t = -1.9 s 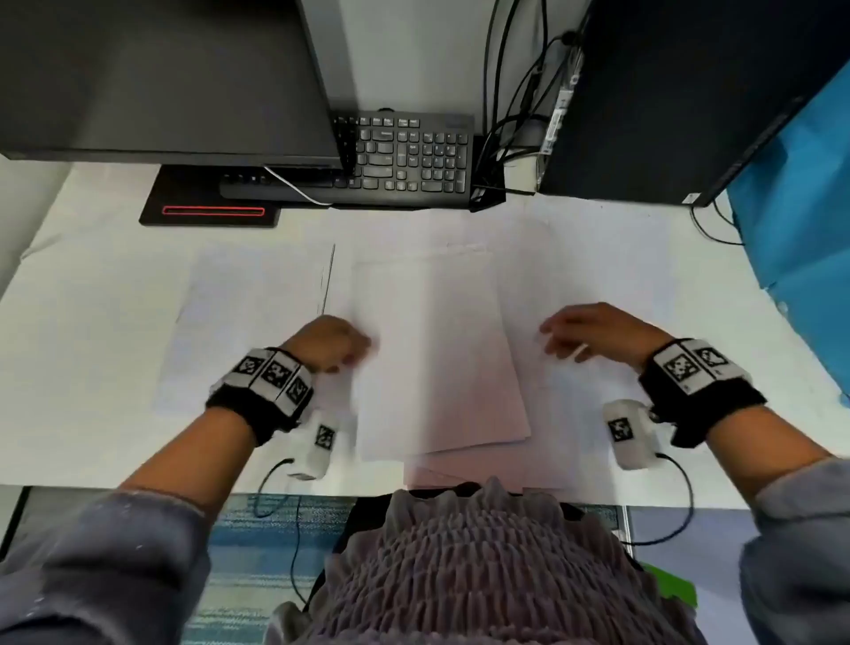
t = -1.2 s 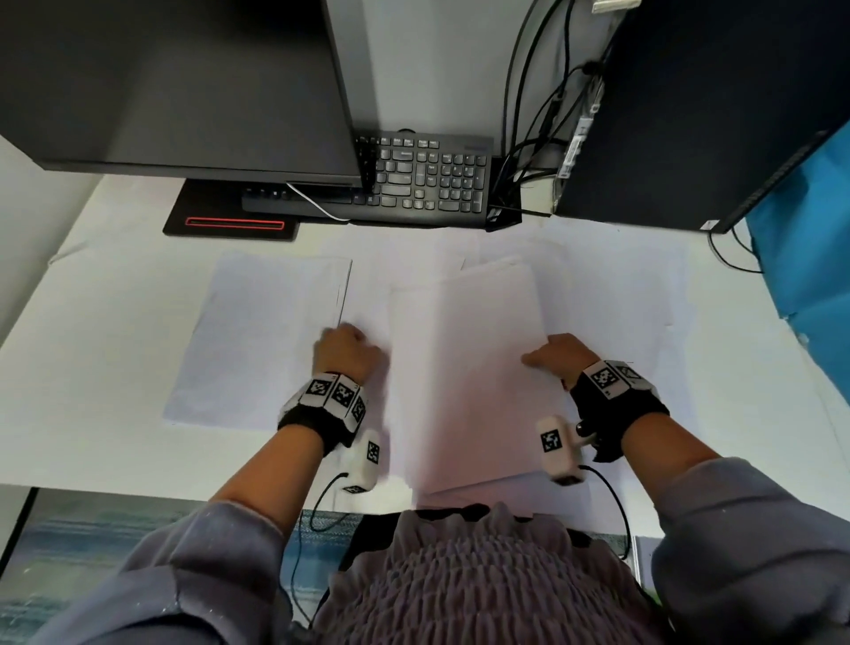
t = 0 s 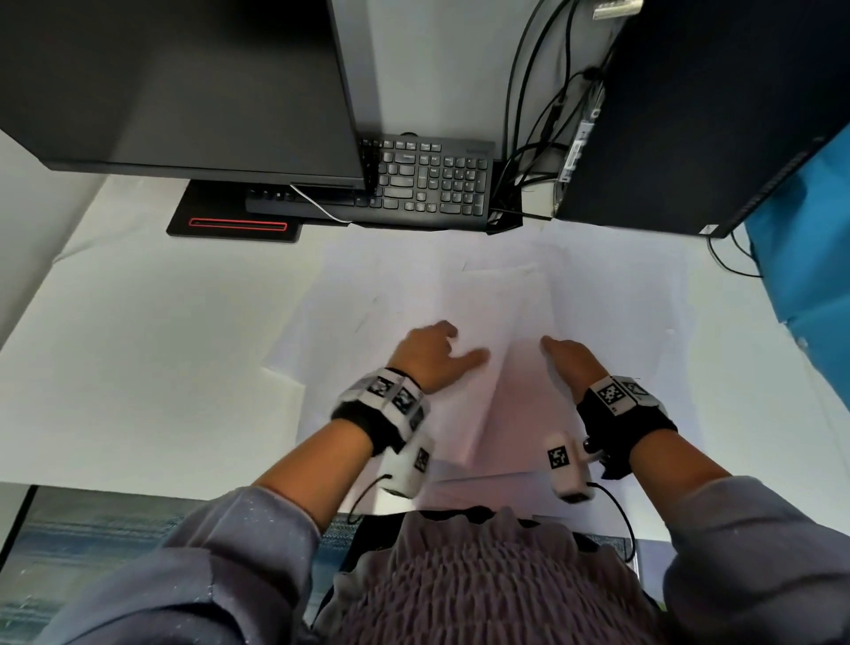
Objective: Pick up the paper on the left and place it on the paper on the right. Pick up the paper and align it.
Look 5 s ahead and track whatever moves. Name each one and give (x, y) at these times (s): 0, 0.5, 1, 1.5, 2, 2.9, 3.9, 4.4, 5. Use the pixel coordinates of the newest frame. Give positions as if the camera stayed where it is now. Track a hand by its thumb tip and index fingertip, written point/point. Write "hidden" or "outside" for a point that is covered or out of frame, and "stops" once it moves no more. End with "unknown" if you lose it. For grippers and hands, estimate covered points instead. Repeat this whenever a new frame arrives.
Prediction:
stack of white paper sheets: (445, 359) (436, 360) (418, 359) (418, 339) (432, 286) (475, 236) (437, 360) (443, 345) (452, 351)
left hand: (484, 350)/(454, 337) (320, 337)/(301, 326) (366, 335)/(327, 345) (367, 350)/(349, 351) (382, 313)/(370, 297) (409, 267)/(400, 236) (378, 346)/(368, 336) (376, 346)/(380, 319) (380, 339)/(378, 324)
right hand: (545, 348)/(550, 366) (549, 354)/(550, 349) (494, 340)/(503, 348) (476, 362)/(478, 338) (508, 332)/(501, 299) (556, 268)/(568, 211) (561, 335)/(591, 317) (546, 334)/(570, 327) (617, 351)/(652, 348)

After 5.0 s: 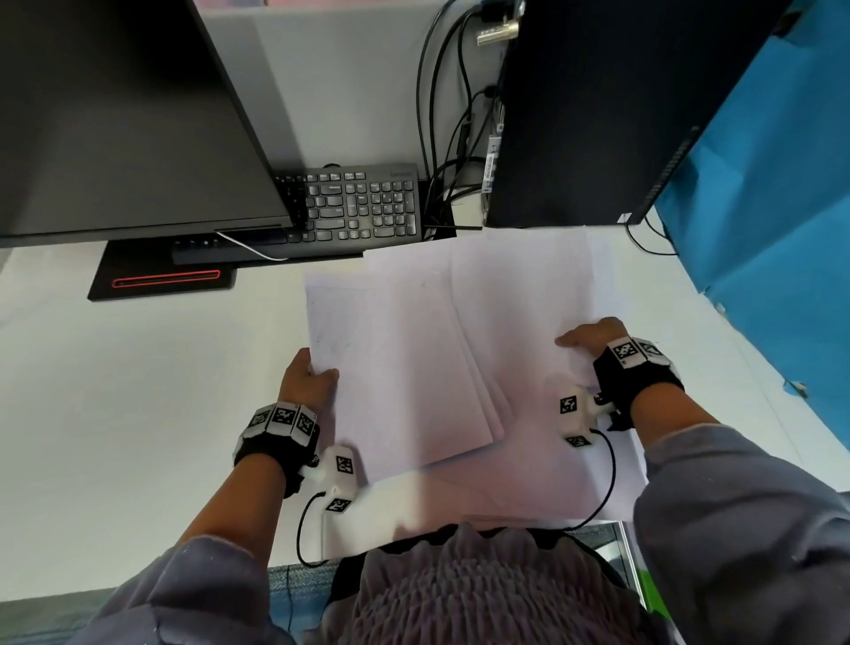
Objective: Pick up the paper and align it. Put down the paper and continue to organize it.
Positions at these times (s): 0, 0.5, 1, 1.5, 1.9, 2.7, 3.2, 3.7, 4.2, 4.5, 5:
stack of white paper sheets: (405, 372) (399, 351) (395, 307) (414, 262) (428, 224) (444, 357) (427, 372) (420, 374) (406, 371) (401, 372) (396, 353)
left hand: (331, 373)/(327, 357) (319, 361)/(319, 347) (301, 318)/(304, 302) (300, 304)/(303, 283) (293, 265)/(292, 244) (327, 381)/(328, 368) (320, 381)/(321, 378) (321, 374)/(327, 384) (331, 336)/(334, 358) (343, 346)/(344, 351) (326, 362)/(326, 357)
right hand: (561, 345)/(592, 335) (598, 281)/(580, 257) (633, 169)/(610, 129) (690, 67)/(657, 17) outside (548, 324)/(542, 323) (519, 351)/(517, 347) (487, 328)/(514, 325) (467, 331)/(472, 316) (485, 329)/(492, 319) (524, 294)/(518, 288)

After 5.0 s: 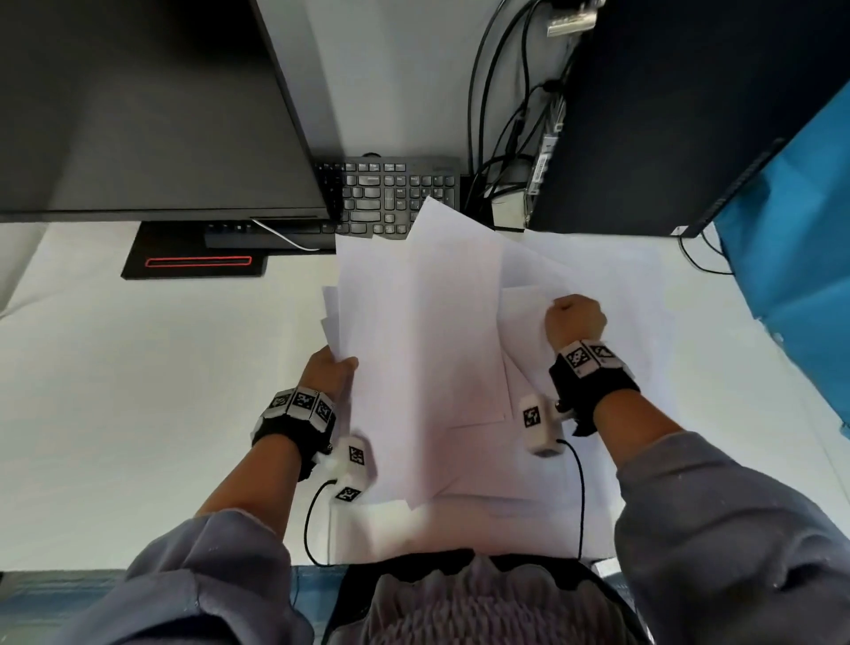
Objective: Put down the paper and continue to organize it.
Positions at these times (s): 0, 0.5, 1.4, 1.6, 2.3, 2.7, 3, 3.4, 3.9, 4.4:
stack of white paper sheets: (425, 359) (425, 374) (433, 376) (413, 356) (395, 365) (416, 373) (417, 369) (407, 361) stops
left hand: (354, 362)/(353, 356) (372, 360)/(365, 359) (388, 388)/(375, 373) (362, 382)/(356, 364) (327, 388)/(323, 370) (334, 385)/(336, 362) (347, 382)/(339, 355) (332, 382)/(334, 369) (337, 377)/(332, 358) (334, 385)/(331, 362)
right hand: (565, 308)/(558, 300) (513, 311)/(502, 328) (479, 376)/(515, 348) (534, 339)/(543, 329) (526, 359)/(530, 353) (585, 259)/(580, 271) (525, 239)/(538, 248) (559, 268)/(558, 264) (644, 375)/(631, 347) (608, 353)/(633, 347)

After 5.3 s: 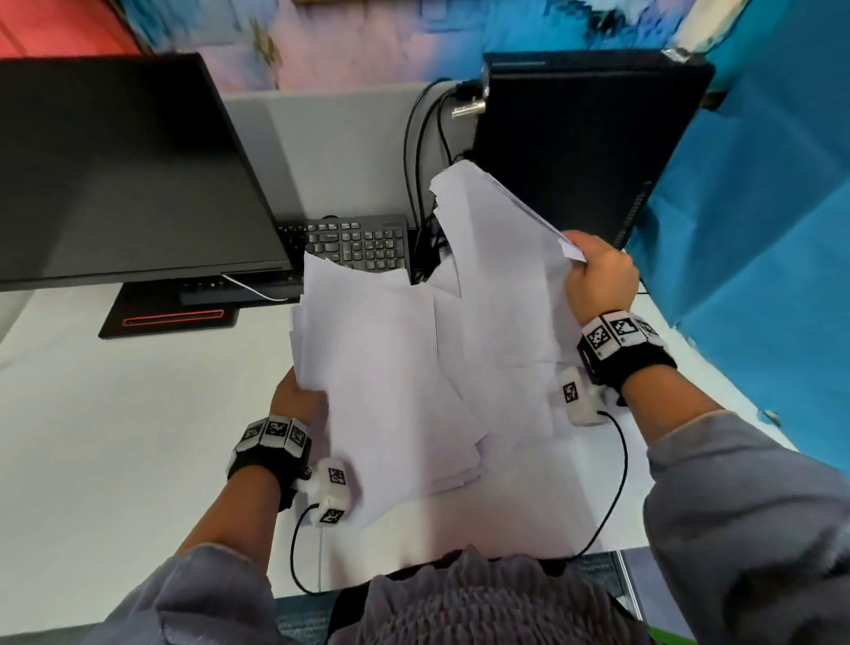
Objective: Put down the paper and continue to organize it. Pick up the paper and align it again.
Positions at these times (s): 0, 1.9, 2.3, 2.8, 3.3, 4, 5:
stack of white paper sheets: (405, 379) (428, 356) (437, 367) (415, 393) (410, 404) (355, 417) (412, 376)
left hand: (317, 394)/(323, 377) (347, 382)/(356, 396) (326, 389)/(334, 402) (351, 364)/(345, 394) (358, 406)/(354, 393) (297, 420)/(284, 409) (340, 365)/(340, 384)
right hand: (584, 258)/(562, 231) (501, 360)/(513, 358) (545, 349)/(540, 345) (471, 346)/(512, 325) (426, 369)/(458, 335) (492, 378)/(520, 367) (488, 326)/(487, 311)

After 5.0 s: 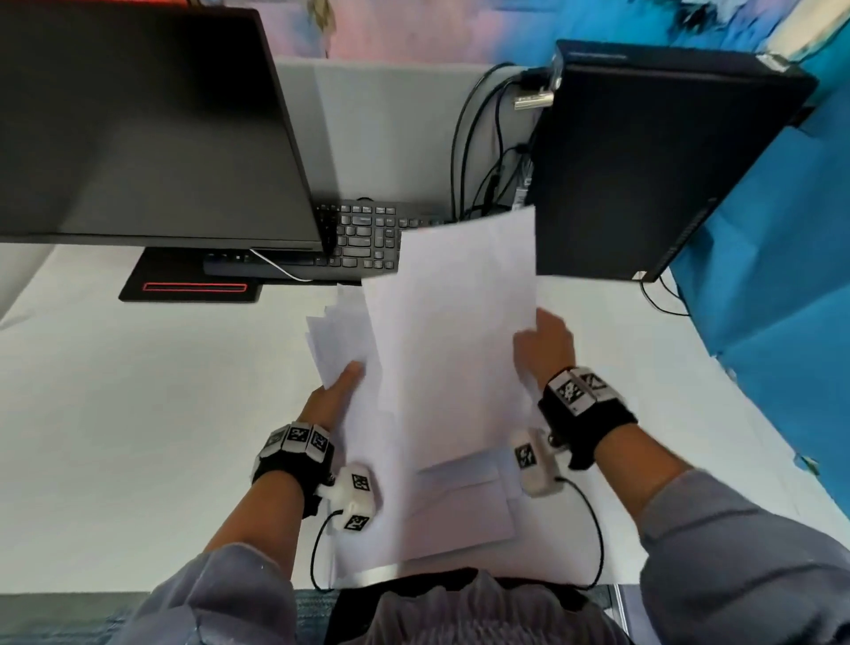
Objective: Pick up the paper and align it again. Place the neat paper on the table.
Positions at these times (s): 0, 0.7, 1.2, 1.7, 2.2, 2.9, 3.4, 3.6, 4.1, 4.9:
stack of white paper sheets: (438, 379) (418, 403) (430, 365) (476, 196) (458, 244) (451, 264) (445, 273) (443, 283) (430, 290) (427, 305)
left hand: (366, 360)/(362, 377) (383, 361)/(370, 372) (384, 374)/(379, 350) (389, 268)/(367, 245) (404, 268)/(369, 231) (399, 275)/(379, 242) (402, 285)/(386, 252) (401, 285)/(384, 252) (399, 286)/(380, 251) (406, 293)/(386, 258)
right hand: (524, 336)/(523, 318) (449, 370)/(483, 333) (483, 352)/(490, 337) (534, 241)/(540, 230) (528, 247)/(558, 205) (555, 174)/(566, 170) (543, 132)/(550, 159) (555, 182)/(556, 174) (471, 187)/(494, 191) (421, 239)/(412, 186)

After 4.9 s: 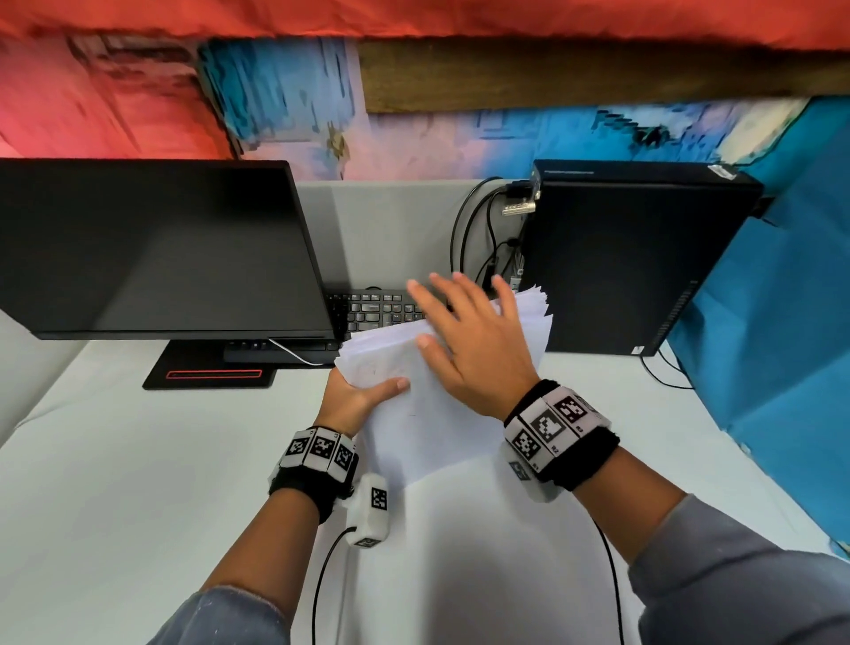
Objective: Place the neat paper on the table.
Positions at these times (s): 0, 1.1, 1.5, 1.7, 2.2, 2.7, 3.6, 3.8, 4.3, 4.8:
stack of white paper sheets: (432, 392) (450, 369) (448, 380) (441, 370) (448, 378) (478, 351) (470, 395) (472, 402) (469, 396) (469, 388)
left hand: (411, 383)/(392, 349) (390, 368)/(381, 352) (399, 390)/(373, 357) (390, 393)/(386, 363) (420, 346)/(422, 310) (435, 324)/(426, 307) (411, 396)/(381, 359) (410, 399)/(387, 369) (398, 392)/(396, 371) (411, 380)/(400, 360)
right hand: (423, 338)/(414, 291) (511, 364)/(513, 334) (515, 392)/(521, 335) (503, 392)/(502, 340) (500, 366)/(506, 339) (541, 388)/(591, 388) (551, 394)/(561, 362) (552, 410)/(548, 369) (545, 386)/(548, 372) (540, 370)/(551, 356)

